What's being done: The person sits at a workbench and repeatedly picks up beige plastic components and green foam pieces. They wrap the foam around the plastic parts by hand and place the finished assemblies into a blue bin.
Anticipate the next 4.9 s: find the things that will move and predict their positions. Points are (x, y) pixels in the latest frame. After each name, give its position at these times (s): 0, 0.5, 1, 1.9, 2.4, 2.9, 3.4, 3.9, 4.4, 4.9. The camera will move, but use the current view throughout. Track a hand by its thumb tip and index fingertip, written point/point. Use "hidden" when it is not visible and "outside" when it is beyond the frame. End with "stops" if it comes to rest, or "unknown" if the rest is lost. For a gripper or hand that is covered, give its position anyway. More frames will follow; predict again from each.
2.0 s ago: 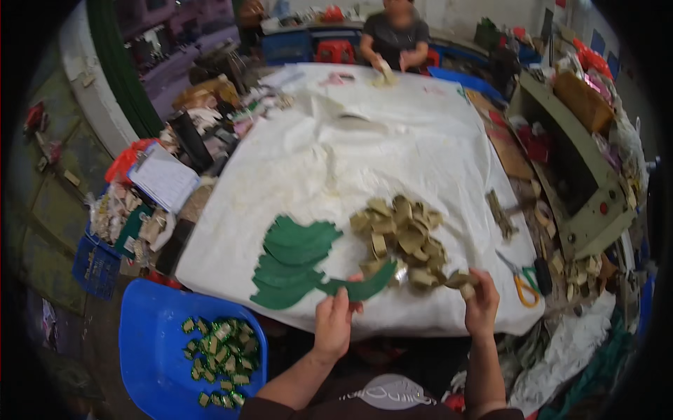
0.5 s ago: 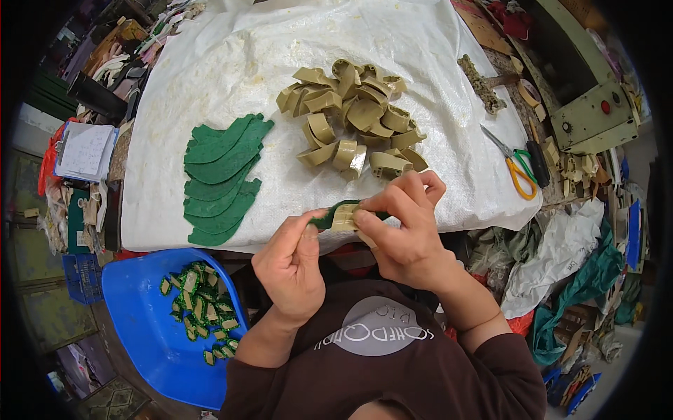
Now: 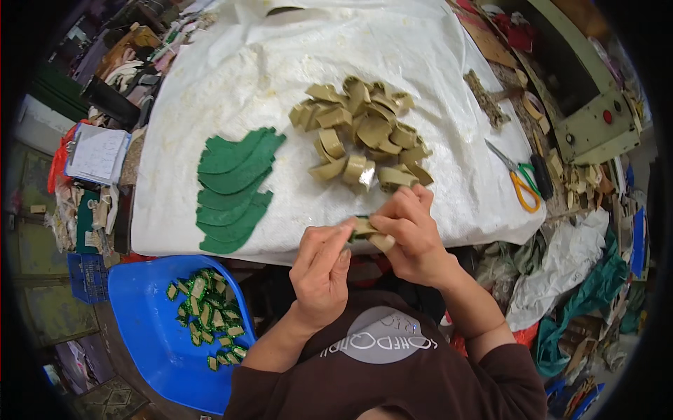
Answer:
curved green foam strip: (355, 223) (366, 245) (356, 216) (383, 232) (377, 228) (385, 262) (361, 241) (372, 237) (358, 250) (372, 267)
beige plastic heel block: (363, 227) (377, 255) (356, 233) (373, 253) (371, 237) (376, 254) (375, 253) (367, 246) (366, 261) (384, 280)
left hand: (349, 245)/(353, 225) (368, 243)/(361, 240) (350, 246)/(352, 247) (359, 263)/(367, 261) (361, 249)/(360, 248) (371, 264)/(366, 263) (368, 247)/(357, 240) (371, 261)/(364, 258) (357, 257)/(366, 213) (367, 282)/(362, 212)
right hand: (378, 242)/(373, 232) (382, 253)/(372, 242) (378, 242)/(368, 235) (419, 239)/(398, 227) (409, 240)/(382, 222) (381, 248)/(370, 217) (379, 247)/(376, 230) (395, 256)/(380, 207) (369, 284)/(368, 235) (378, 258)/(360, 252)

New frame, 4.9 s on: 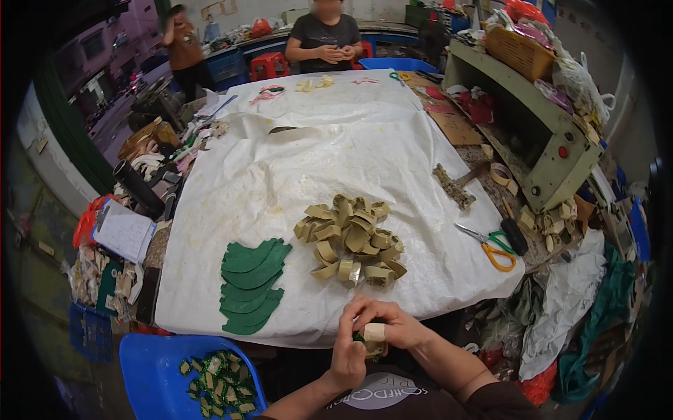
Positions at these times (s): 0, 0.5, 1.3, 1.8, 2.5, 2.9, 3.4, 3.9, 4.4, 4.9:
curved green foam strip: (361, 337) (351, 324) (366, 314) (365, 341) (367, 331) (365, 327) (351, 324) (314, 326) (227, 386) hidden
beige plastic heel block: (371, 345) (360, 337) (361, 317) (364, 333) (366, 325) (363, 323) (350, 321) (313, 327) (227, 384) hidden
left hand: (356, 345)/(351, 299) (349, 330)/(349, 304) (369, 333)/(350, 303) (364, 347)/(362, 315) (378, 335)/(353, 317) (380, 328)/(349, 319) (369, 328)/(334, 317) (332, 334)/(294, 324) (237, 385)/(217, 385) (235, 334)/(228, 324)
right hand: (366, 331)/(352, 328) (371, 335)/(351, 321) (371, 317)/(369, 298) (371, 319)/(370, 318) (376, 307)/(367, 303) (374, 311)/(362, 297) (361, 319)/(350, 296) (331, 322)/(315, 298) (339, 314)/(317, 301) (285, 293)/(274, 284)

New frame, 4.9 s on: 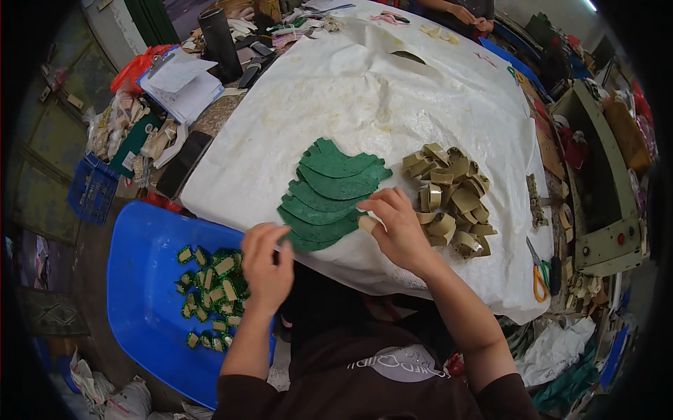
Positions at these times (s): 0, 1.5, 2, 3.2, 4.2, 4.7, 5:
curved green foam strip: (339, 164) (460, 258) (474, 268) (441, 258) (459, 258) (452, 269) (456, 277)
beige plastic heel block: (467, 245) hidden (476, 259) (477, 283) (457, 268) (450, 268) (455, 281)
left hand: (284, 245)/(284, 230) (456, 263)/(470, 246) (446, 272)/(474, 254) (420, 251)/(441, 247) (432, 261)/(437, 250) (440, 272)/(452, 257) (444, 269)/(451, 259)
right hand: (369, 221)/(362, 206) (462, 261)/(472, 236) (475, 267)/(486, 249) (475, 284)/(496, 273) (460, 277)/(467, 267) (451, 280)/(456, 264) (448, 289)/(457, 271)

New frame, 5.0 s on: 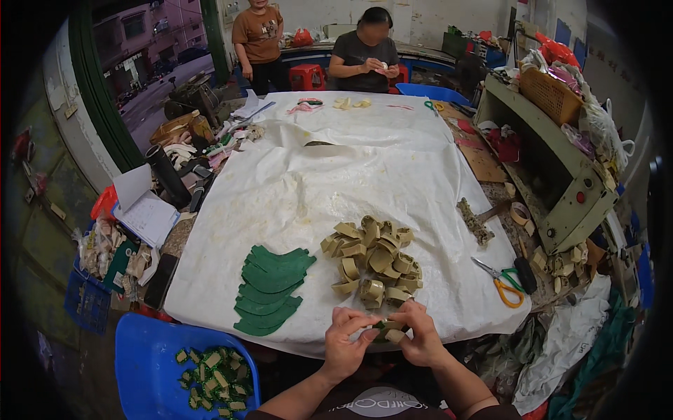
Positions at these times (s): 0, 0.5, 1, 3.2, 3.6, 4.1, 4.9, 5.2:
curved green foam strip: (383, 327) (377, 341) (370, 307) (389, 331) (372, 327) (370, 334) (367, 340) (362, 331)
beige plastic heel block: (390, 330) (386, 341) (359, 327) (396, 332) (384, 328) (377, 347) (376, 347) (371, 343)
left hand: (373, 323)/(375, 313) (383, 340)/(375, 338) (348, 344)/(358, 338) (392, 332)/(385, 325) (373, 348)/(382, 334) (368, 341)/(370, 313) (371, 340)/(367, 316) (366, 345)/(358, 310)
right hand: (391, 337)/(389, 321) (390, 344)/(382, 333) (397, 339)/(396, 322) (393, 329)/(396, 327) (391, 340)/(393, 304) (383, 353)/(381, 323) (380, 349)/(369, 330) (382, 342)/(376, 316)

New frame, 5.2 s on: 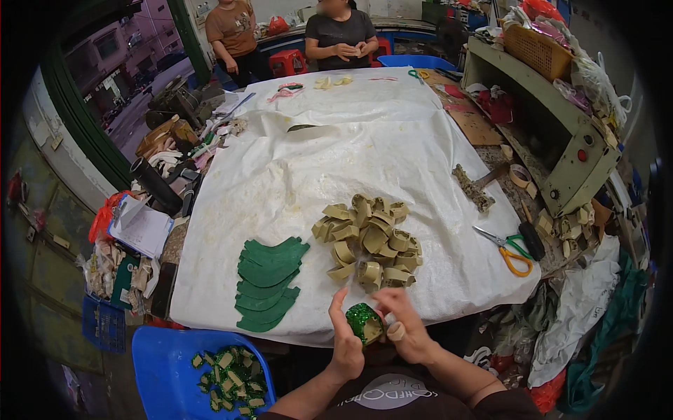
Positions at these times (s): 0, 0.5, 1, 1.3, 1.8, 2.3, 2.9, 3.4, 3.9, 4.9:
curved green foam strip: (361, 318) (376, 332) (381, 339) (382, 334) (376, 325) (372, 320) (290, 312) (283, 317) (248, 323) hidden
beige plastic heel block: (371, 330) (377, 324) (381, 332) (383, 330) (376, 323) (370, 319) (283, 314) (276, 319) (243, 325) hidden
left hand: (365, 333)/(356, 296) (379, 339)/(371, 307) (383, 344)/(375, 316) (393, 341)/(374, 321) (392, 327)/(365, 317) (388, 325)/(359, 315) (302, 322)/(276, 305) (290, 326)/(270, 309) (256, 332)/(237, 320) (253, 326)/(245, 312)
right hand: (382, 328)/(374, 301) (395, 312)/(388, 307) (388, 315)/(383, 314) (395, 311)/(380, 311) (387, 313)/(372, 300) (378, 317)/(368, 294) outside outside outside (282, 279)/(278, 271)

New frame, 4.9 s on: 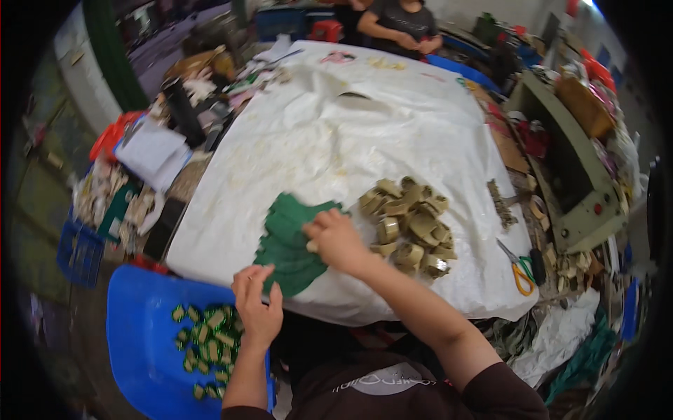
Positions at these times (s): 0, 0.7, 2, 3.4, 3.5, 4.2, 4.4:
curved green foam strip: (298, 215) (318, 215) (403, 276) (383, 279) (378, 277) (384, 278) (391, 285)
beige plastic heel block: (409, 257) (409, 257) (425, 271) (495, 239) (492, 249) (472, 301) (431, 299)
left hand: (273, 288)/(270, 271) (321, 281)/(317, 252) (415, 279)/(423, 260) (395, 276)/(399, 264) (389, 275)/(396, 263) (380, 273)/(399, 265) (390, 284)/(409, 274)
right hand: (314, 242)/(311, 233) (363, 249)/(352, 235) (414, 292)/(429, 267) (491, 245)/(499, 232) (492, 257)/(499, 239) (471, 303)/(484, 285) (436, 298)/(448, 288)

